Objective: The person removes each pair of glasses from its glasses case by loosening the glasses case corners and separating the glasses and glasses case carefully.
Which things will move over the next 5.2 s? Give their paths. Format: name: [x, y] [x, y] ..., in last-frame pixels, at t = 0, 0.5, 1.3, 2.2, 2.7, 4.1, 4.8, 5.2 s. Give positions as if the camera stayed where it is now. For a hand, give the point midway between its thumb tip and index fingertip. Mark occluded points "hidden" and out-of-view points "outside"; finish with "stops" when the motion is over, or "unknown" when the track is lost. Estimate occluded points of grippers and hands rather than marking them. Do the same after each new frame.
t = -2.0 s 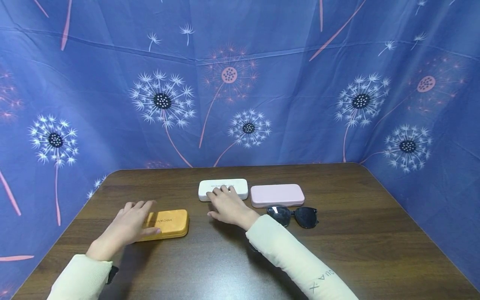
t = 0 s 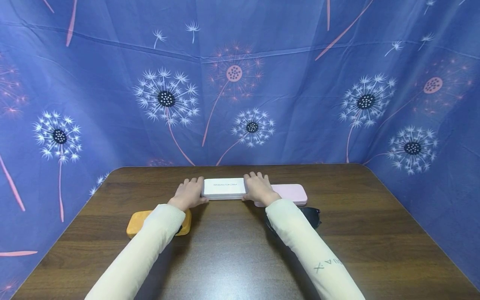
white glasses case: [226, 188] [226, 188] [226, 188] [229, 191] [232, 203] [236, 228] stops
left hand: [209, 192] [209, 191] [209, 191] [211, 192] [213, 206] [216, 235] stops
right hand: [248, 190] [248, 190] [247, 190] [252, 194] [256, 205] [261, 232] stops

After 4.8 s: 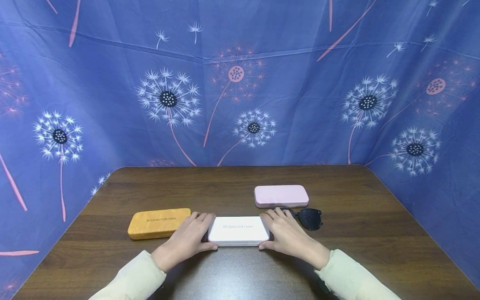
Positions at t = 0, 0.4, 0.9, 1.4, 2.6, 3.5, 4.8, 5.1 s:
right hand: [264, 234] [263, 233] [264, 233] [263, 233] [263, 229] [263, 226] [264, 215] [262, 206]

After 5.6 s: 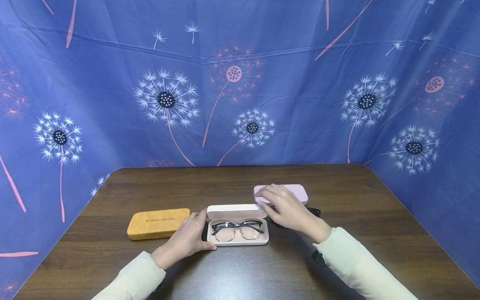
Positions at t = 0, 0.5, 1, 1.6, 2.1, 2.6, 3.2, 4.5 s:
right hand: [262, 202] [253, 215] [245, 229] [244, 232] [242, 233] [244, 233] [245, 234] [242, 232]

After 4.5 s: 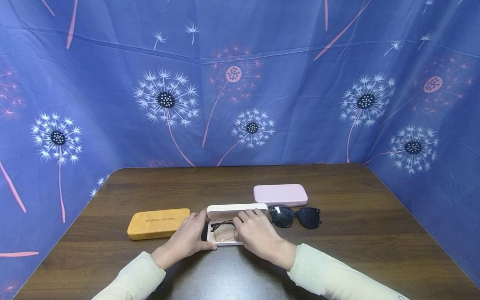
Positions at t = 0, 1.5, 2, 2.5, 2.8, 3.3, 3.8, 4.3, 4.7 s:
clear-lens eyeglasses: [235, 229] [279, 229] [293, 230] [297, 235] stops
right hand: [242, 232] [288, 228] [303, 228] [306, 232] [307, 233] [307, 234] [307, 233] [300, 225] [285, 216]

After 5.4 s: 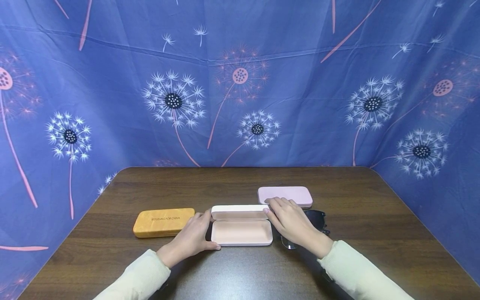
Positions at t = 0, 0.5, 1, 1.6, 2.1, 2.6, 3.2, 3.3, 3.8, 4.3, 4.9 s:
right hand: [270, 208] [263, 206] [262, 209] [261, 210] [261, 214] [260, 221] [261, 226] [261, 227] [261, 235] [261, 237] [265, 234]

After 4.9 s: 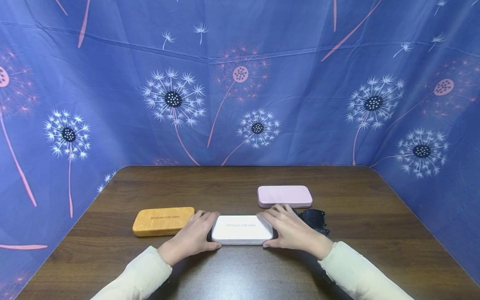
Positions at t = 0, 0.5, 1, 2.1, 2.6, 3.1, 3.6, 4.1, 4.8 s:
white glasses case: [242, 229] [242, 228] [236, 215] [213, 193] [207, 192] stops
left hand: [223, 233] [223, 231] [218, 217] [197, 193] [192, 191] [189, 196] [188, 197] [190, 188] [224, 191]
right hand: [264, 233] [265, 231] [259, 219] [233, 194] [226, 192] [223, 195] [224, 195] [238, 190] [268, 188]

